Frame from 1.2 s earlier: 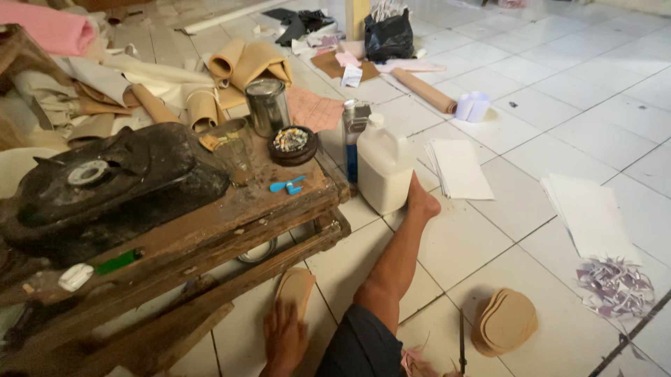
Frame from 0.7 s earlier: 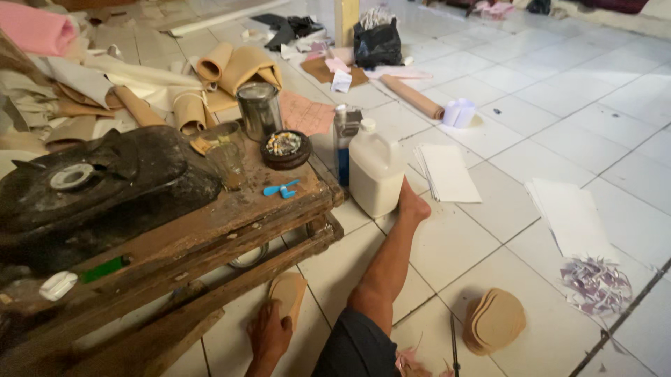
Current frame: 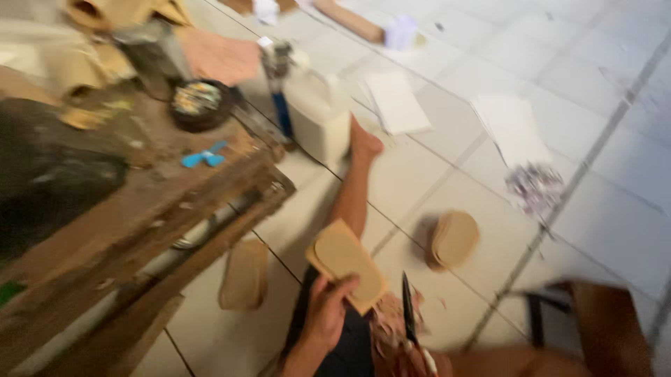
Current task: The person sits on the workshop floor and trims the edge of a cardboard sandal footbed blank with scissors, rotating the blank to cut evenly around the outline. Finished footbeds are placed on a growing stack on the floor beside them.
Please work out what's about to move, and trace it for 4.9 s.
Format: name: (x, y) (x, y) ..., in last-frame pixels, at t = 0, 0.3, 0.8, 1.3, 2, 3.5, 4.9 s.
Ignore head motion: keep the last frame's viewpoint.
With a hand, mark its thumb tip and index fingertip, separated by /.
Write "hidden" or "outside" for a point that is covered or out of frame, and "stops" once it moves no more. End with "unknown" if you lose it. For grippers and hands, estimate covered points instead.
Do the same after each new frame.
tan cardboard footbed blank: (346, 266) (381, 246) (394, 282) (396, 295) (402, 329) (369, 282) (382, 304)
scissors with red and white handles: (413, 337) outside outside outside outside outside outside
left hand: (350, 275)/(348, 259) (382, 269)/(386, 256) (388, 282)/(390, 257) (396, 300)/(400, 284) (401, 335)/(412, 320) (372, 292)/(364, 267) (390, 313)/(389, 288)
right hand: (400, 325)/(394, 346) outside outside/(418, 371) outside outside outside outside

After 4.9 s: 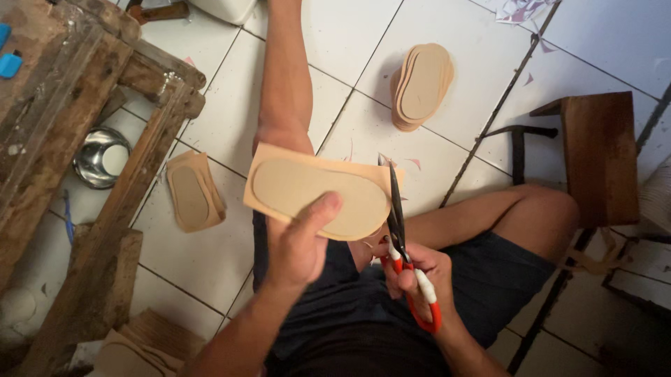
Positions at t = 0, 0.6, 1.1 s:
tan cardboard footbed blank: (320, 195) (315, 172) (327, 182)
left hand: (333, 202)/(328, 171) (320, 178)/(323, 155) (324, 174)/(330, 151)
right hand: (404, 276)/(378, 248) (400, 286)/(384, 265) (398, 285)/(386, 266)

